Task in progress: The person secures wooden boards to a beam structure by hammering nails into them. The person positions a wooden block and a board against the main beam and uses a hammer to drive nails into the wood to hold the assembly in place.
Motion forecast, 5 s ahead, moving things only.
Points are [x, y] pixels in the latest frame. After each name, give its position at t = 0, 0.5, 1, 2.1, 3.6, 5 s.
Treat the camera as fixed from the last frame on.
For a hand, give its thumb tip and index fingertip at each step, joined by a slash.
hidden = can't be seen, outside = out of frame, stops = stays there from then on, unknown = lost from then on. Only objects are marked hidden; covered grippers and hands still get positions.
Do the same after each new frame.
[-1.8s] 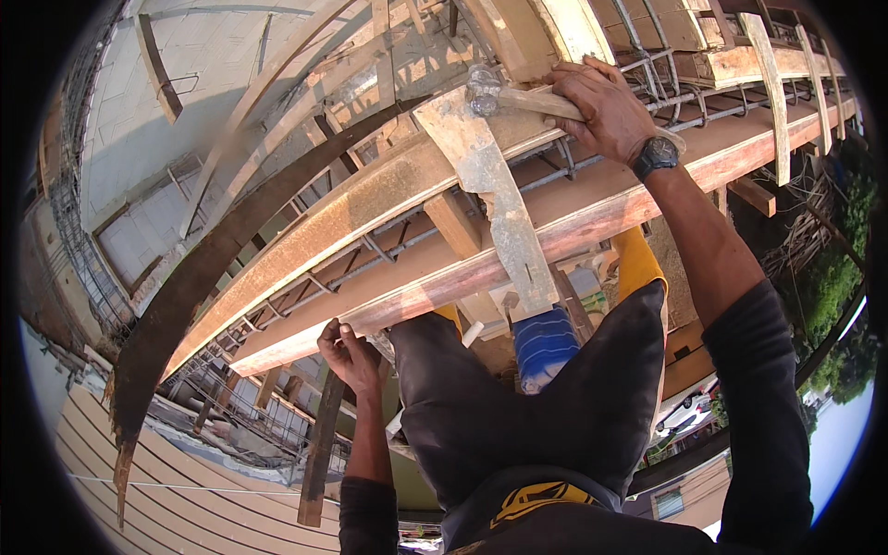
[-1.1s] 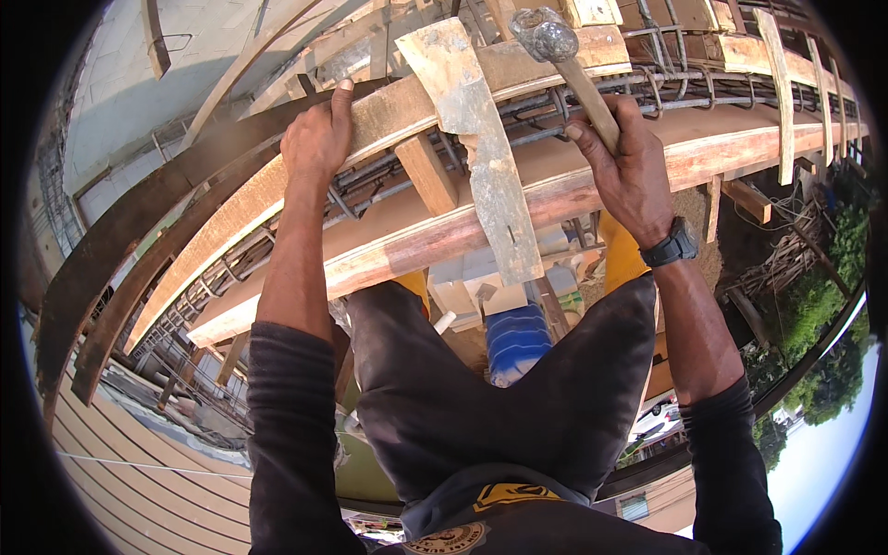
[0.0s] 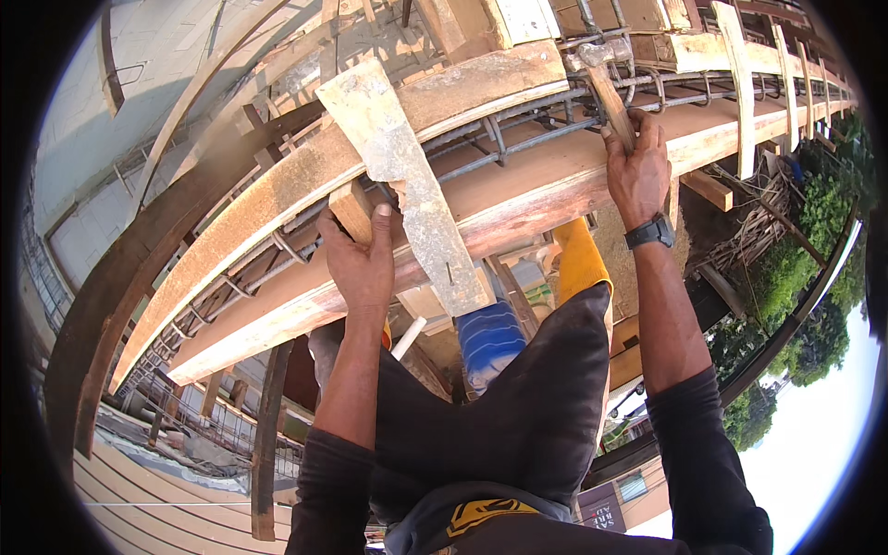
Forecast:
hammer with wooden handle: [610, 97] [626, 141] [626, 141] [626, 141] [626, 141] [618, 136]
left hand: [381, 205]/[349, 203] [345, 216]/[341, 212] [354, 221]/[347, 208] [293, 132]/[283, 147] [322, 148]/[286, 153] [317, 150]/[277, 151]
right hand: [612, 130]/[636, 113] [449, 226]/[455, 192] [373, 253]/[384, 211] [376, 253]/[394, 222] [506, 238]/[523, 217] [585, 190]/[629, 167]

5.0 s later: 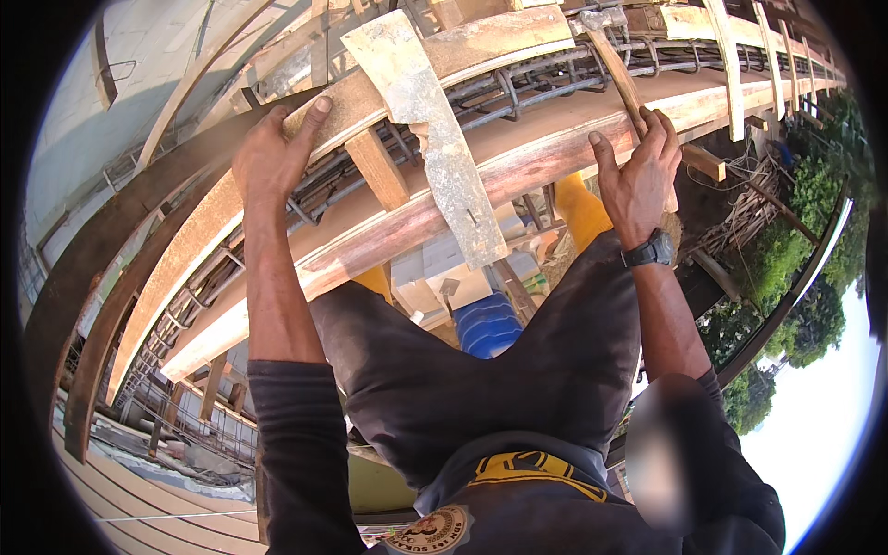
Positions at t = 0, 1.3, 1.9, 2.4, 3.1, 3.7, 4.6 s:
hammer with wooden handle: [626, 89] [611, 214] [584, 154] [559, 117] [559, 117] [559, 117] [589, 97]
short wooden block: [377, 169] [377, 169] [377, 169] [377, 169] [379, 151] [388, 147] [391, 160]
left hand: [334, 103]/[287, 113] [319, 93]/[288, 112] [341, 106]/[288, 113] [341, 101]/[293, 116] [343, 95]/[297, 115] stops
right hand: [599, 139]/[639, 116] [653, 237]/[652, 221] [599, 227]/[611, 214] [468, 187]/[493, 137] [376, 173]/[401, 156] [385, 171]/[410, 151] [590, 140]/[611, 131]

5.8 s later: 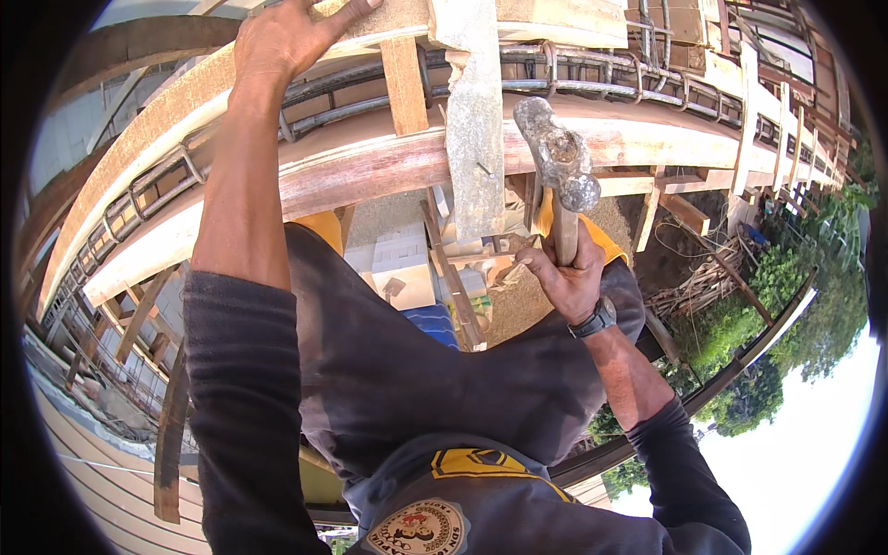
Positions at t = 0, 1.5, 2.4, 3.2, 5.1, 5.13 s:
hammer with wooden handle: [563, 197] [633, 319] [680, 309] [588, 244] [601, 98] [606, 103]
left hand: [369, 10]/[304, 11] outside/[313, 22] [379, 7]/[321, 8] [389, 10]/[327, 24] unknown
right hand: [533, 255]/[550, 243] [593, 296]/[599, 268] [634, 292]/[614, 275] [583, 256]/[582, 253] [597, 142]/[615, 120] [601, 143]/[618, 120]

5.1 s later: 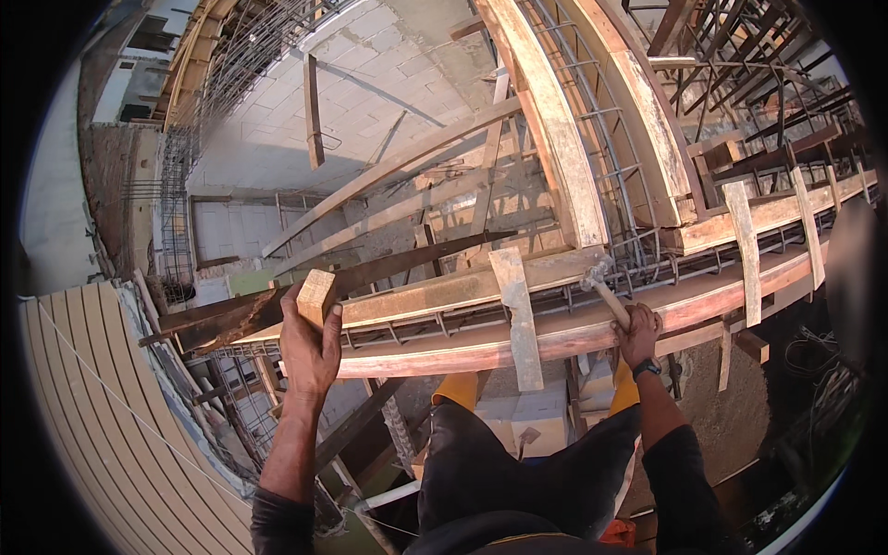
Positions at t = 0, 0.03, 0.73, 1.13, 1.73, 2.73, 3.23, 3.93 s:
hammer with wooden handle: [612, 298] [615, 301] [614, 301] [612, 300] [607, 302] [654, 451] [663, 370] [651, 389]
short wooden block: [316, 297] [349, 311] [479, 318] [482, 313] [478, 318] [576, 315] stops
left hand: [344, 306]/[319, 285] [372, 318]/[345, 298] [487, 318]/[473, 323] [487, 314]/[469, 313] [482, 318]/[463, 318] [532, 359]/[525, 334] [284, 287]/[253, 266] [235, 344]/[222, 340]
right hand: [616, 327]/[627, 308] [618, 328]/[628, 308] [614, 328]/[627, 312] [614, 328]/[627, 311] [611, 330]/[624, 313] [644, 476]/[653, 478] [657, 393]/[667, 386] [642, 400]/[658, 388]

